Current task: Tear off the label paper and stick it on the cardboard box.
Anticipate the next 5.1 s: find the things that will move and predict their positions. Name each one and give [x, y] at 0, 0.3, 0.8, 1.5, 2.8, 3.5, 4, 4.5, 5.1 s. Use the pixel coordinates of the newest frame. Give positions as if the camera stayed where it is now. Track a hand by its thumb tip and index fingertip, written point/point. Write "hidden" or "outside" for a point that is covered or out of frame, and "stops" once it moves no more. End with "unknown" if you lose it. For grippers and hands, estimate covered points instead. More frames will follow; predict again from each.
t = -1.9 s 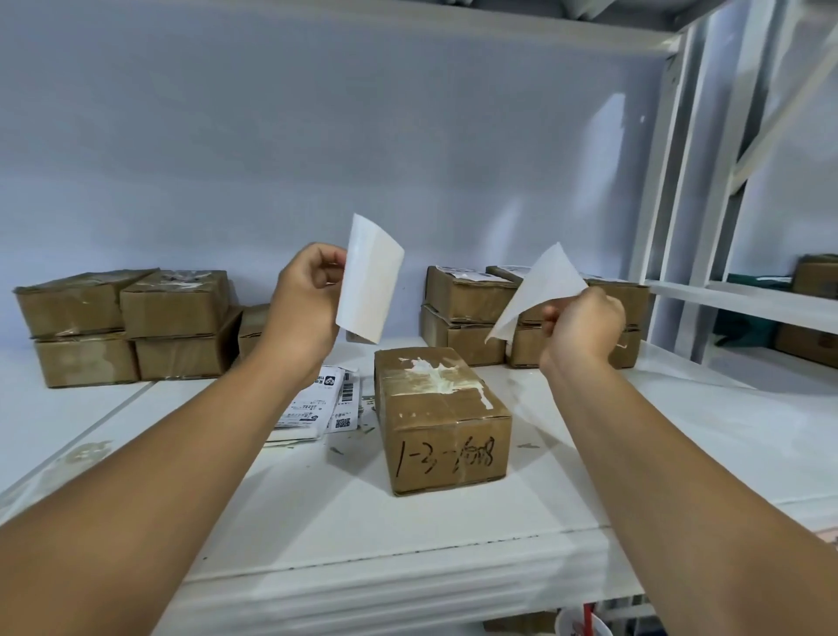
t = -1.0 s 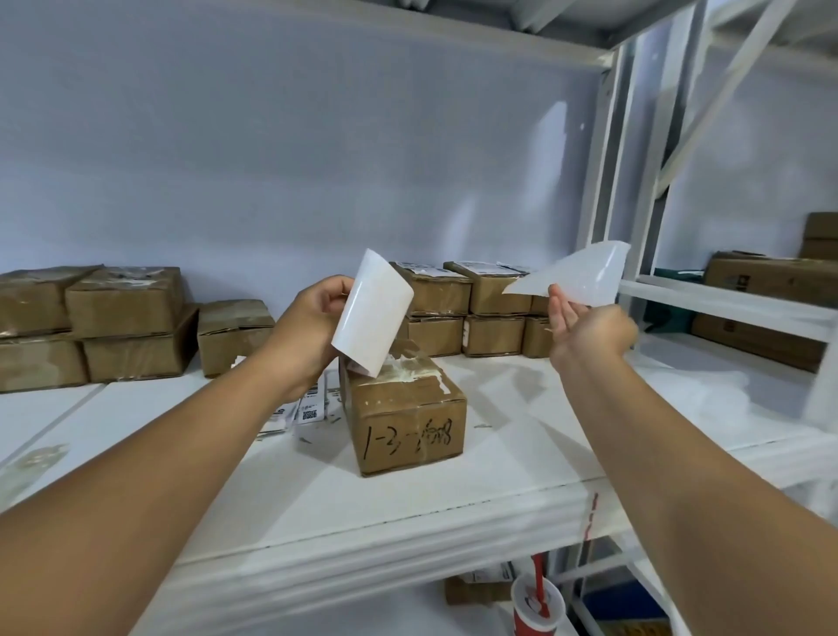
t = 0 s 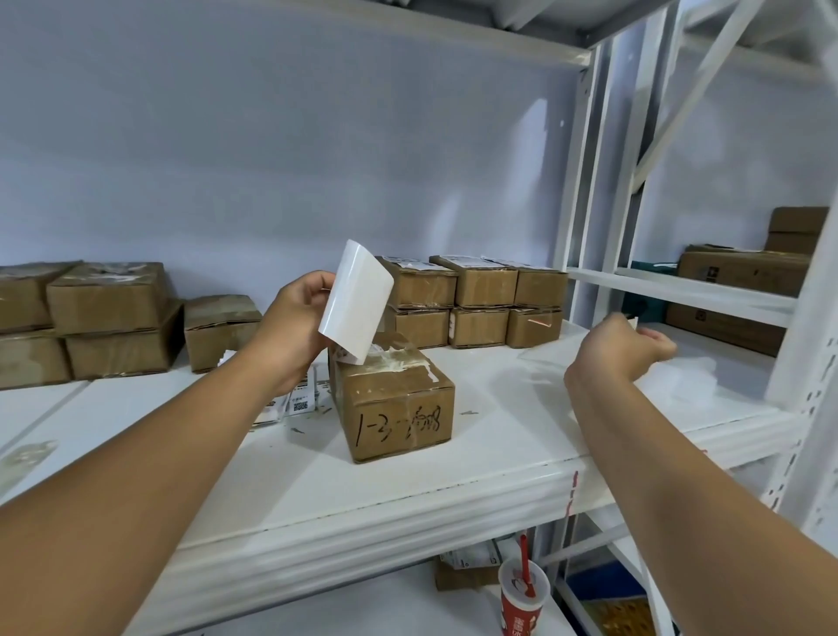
white printed shipping label: [355, 302] [357, 294] [365, 298] [391, 294] [390, 313] [396, 332] [395, 338] stops
translucent label backing sheet: [631, 328] [586, 352] stops
left hand: [344, 295]/[360, 287] [347, 293]/[348, 278] [375, 287]/[332, 227] [335, 293]/[321, 276] [339, 297]/[332, 285] [348, 322]/[348, 321] [351, 327]/[351, 325] [351, 328]/[352, 324] [344, 326]/[356, 320]
right hand: [625, 329]/[638, 330] [501, 265]/[503, 260] [358, 284]/[361, 272] [414, 298]/[411, 284] [400, 314]/[381, 315] [402, 330]/[388, 334] [400, 340]/[381, 342] [400, 342]/[381, 346] [404, 341]/[381, 350]

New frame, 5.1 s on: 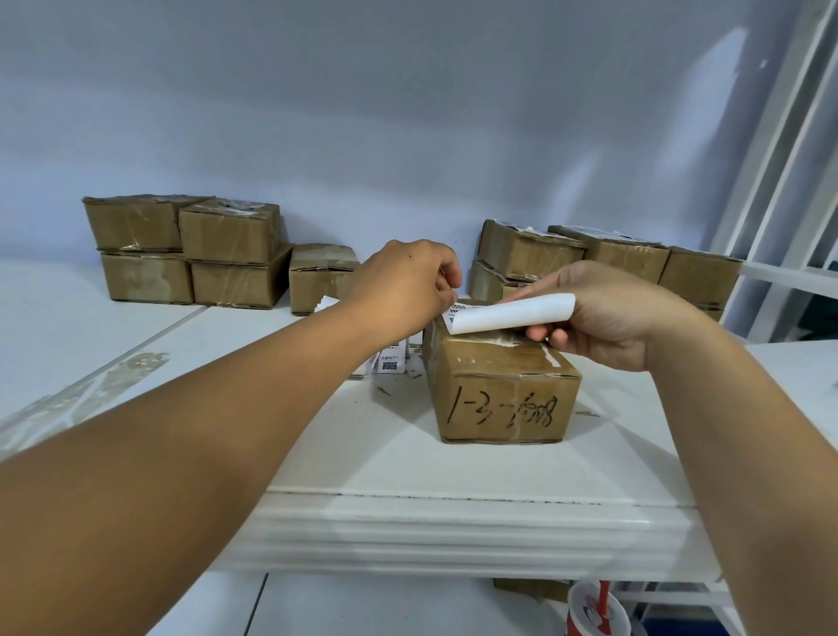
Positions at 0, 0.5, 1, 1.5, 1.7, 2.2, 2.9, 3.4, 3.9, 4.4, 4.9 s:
cardboard box with handwritten numbers: [503, 378] [503, 378] [503, 378] [503, 378] [503, 378] [503, 378] [503, 378] [503, 378] [511, 378] [514, 357] [537, 270]
white printed shipping label: [504, 315] [510, 319] [516, 323] [513, 334] [512, 338] [516, 345] [510, 353] [496, 340] [505, 340] [508, 328] [530, 266]
left hand: [447, 286]/[461, 282] [502, 311]/[515, 294] [494, 322]/[516, 314] [506, 320]/[537, 322] [507, 330]/[539, 322] [556, 368]/[574, 346] [517, 372]/[564, 371] [495, 291]/[516, 281] [462, 295]/[448, 316] [429, 291]/[445, 316] [496, 281]/[492, 281]
right hand: [517, 313]/[488, 319] [501, 312]/[489, 320] [518, 284]/[504, 303] [545, 288]/[532, 298] [512, 297]/[504, 300] [503, 306]/[490, 311] [490, 300]/[490, 318] [495, 303]/[494, 326] [507, 299]/[496, 327] [492, 291]/[475, 319] [541, 229]/[538, 215]

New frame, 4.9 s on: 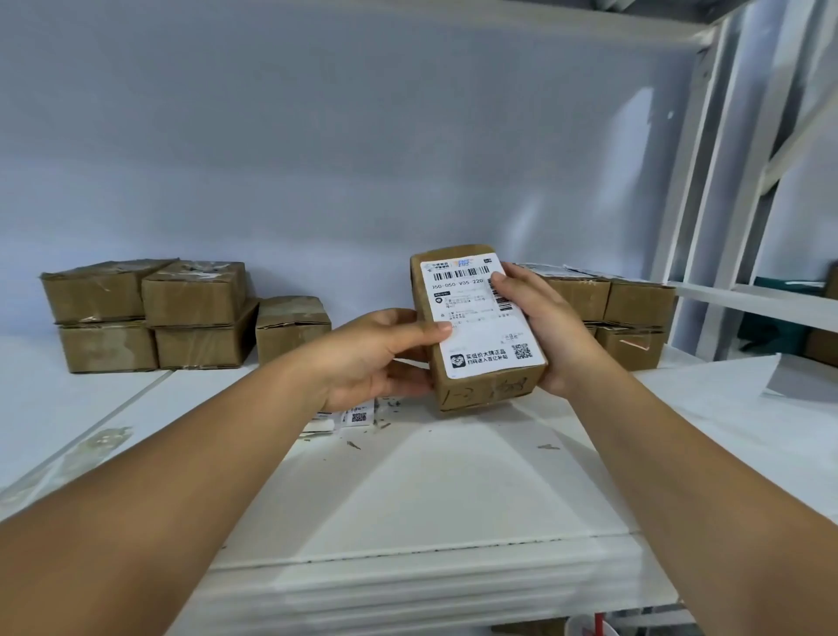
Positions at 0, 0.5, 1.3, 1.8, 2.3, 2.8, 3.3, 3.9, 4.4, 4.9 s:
cardboard box with handwritten numbers: [477, 328] [419, 298] [418, 326] [433, 329] stops
taped plain cardboard box: [292, 328] [292, 328] [292, 328] [292, 328] [292, 328] [296, 319] [434, 225] [506, 298] [478, 387] [474, 405]
white printed shipping label: [479, 315] [423, 282] [421, 303] [436, 308] [447, 314] stops
left hand: [451, 330]/[450, 327] [396, 284]/[399, 291] [409, 317]/[400, 319] [399, 317]/[397, 321] [361, 289]/[358, 272] [331, 321]/[291, 305] [442, 268]/[409, 215] [459, 232]/[455, 243] [445, 301]/[441, 309] [325, 384]/[300, 362]
right hand: [489, 276]/[486, 263] [452, 309]/[443, 304] [456, 345]/[454, 348] [459, 344]/[456, 333] [464, 348]/[458, 347] [465, 349]/[459, 350] [492, 267]/[478, 273] [518, 269]/[514, 256] [466, 308]/[457, 332] [464, 309]/[455, 335]

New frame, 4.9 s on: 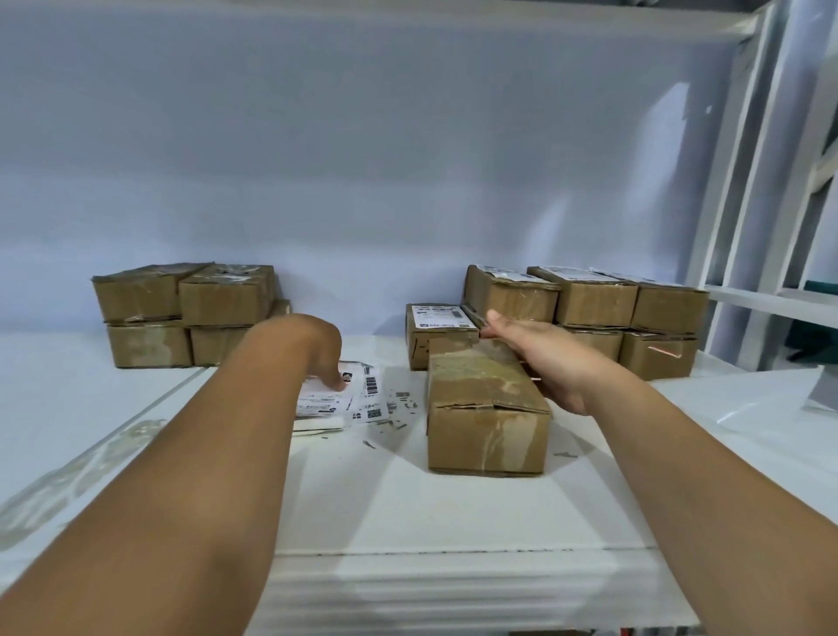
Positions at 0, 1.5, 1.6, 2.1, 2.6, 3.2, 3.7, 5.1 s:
white printed shipping label: [327, 391] [410, 284] [402, 303] [384, 338] [379, 303] [431, 262] [454, 261] [461, 249]
stack of shipping labels: [333, 404] [366, 372] [370, 376] [375, 392] stops
left hand: [346, 384]/[323, 362] [361, 241]/[384, 239] [357, 265]/[376, 256] [380, 359]/[389, 351] [378, 331]/[373, 336] [420, 255]/[428, 273] [420, 259]/[413, 207] [480, 295]/[487, 281]
right hand: [483, 313]/[474, 338] [514, 270]/[496, 298] [514, 272]/[495, 302] [513, 273]/[494, 303] [507, 276]/[490, 309] [509, 261]/[483, 294] [492, 296]/[487, 299] [493, 301]/[478, 296]

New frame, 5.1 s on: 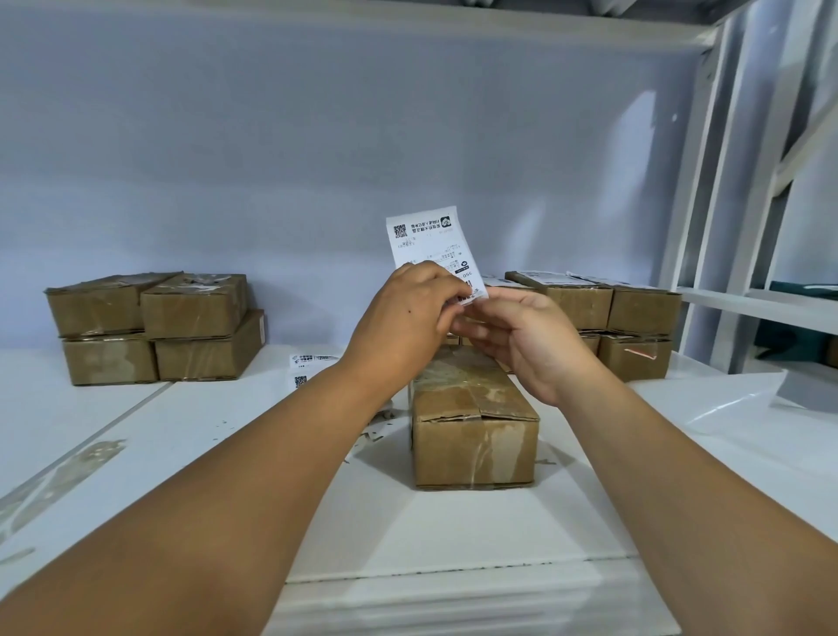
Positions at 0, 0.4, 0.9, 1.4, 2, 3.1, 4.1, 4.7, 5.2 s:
white printed shipping label: [435, 254] [452, 275] [453, 297] [420, 285] [412, 256] [469, 288] [472, 301] [434, 265] [467, 273]
translucent label backing sheet: hidden hidden [464, 296] [499, 295] [547, 301] [629, 361] [697, 410] stops
left hand: [455, 301]/[463, 286] [474, 301]/[470, 294] [441, 272]/[446, 287] [373, 270]/[389, 276] [362, 251]/[368, 243] [423, 265]/[434, 262] [427, 274]/[439, 271] [400, 263]/[397, 240] [426, 238]/[447, 246]
right hand: [469, 307]/[453, 302] [468, 297]/[458, 306] [465, 303]/[466, 307] [534, 297]/[530, 296] [603, 334]/[598, 312] [690, 331]/[661, 326] [714, 358]/[718, 338] [440, 302]/[455, 235] [503, 293]/[504, 283]

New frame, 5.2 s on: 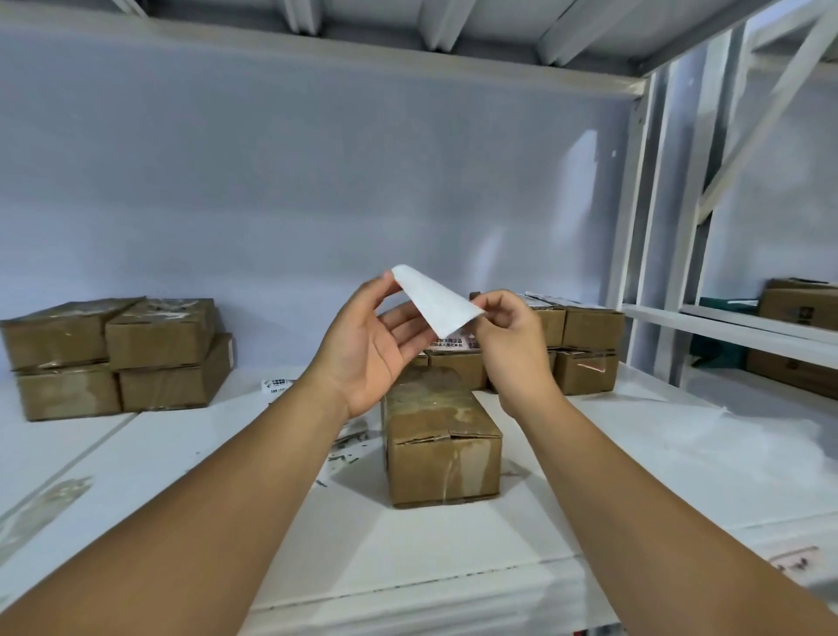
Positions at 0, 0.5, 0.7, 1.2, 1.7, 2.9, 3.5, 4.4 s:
white printed shipping label: [435, 302] [451, 306] [443, 307] [433, 313] [439, 347] [432, 365] [433, 371] [429, 376]
left hand: [397, 272]/[416, 277] [414, 297]/[400, 290] [411, 309]/[399, 299] [402, 325]/[393, 313] [401, 349]/[395, 331] [407, 380]/[402, 359] [412, 392]/[407, 356] [423, 402]/[406, 315]
right hand: [468, 318]/[468, 311] [469, 310]/[456, 315] [461, 319]/[451, 320] [457, 327]/[450, 329] [466, 344]/[463, 353] [455, 377]/[465, 391] [452, 381]/[466, 394] [437, 404]/[444, 395]

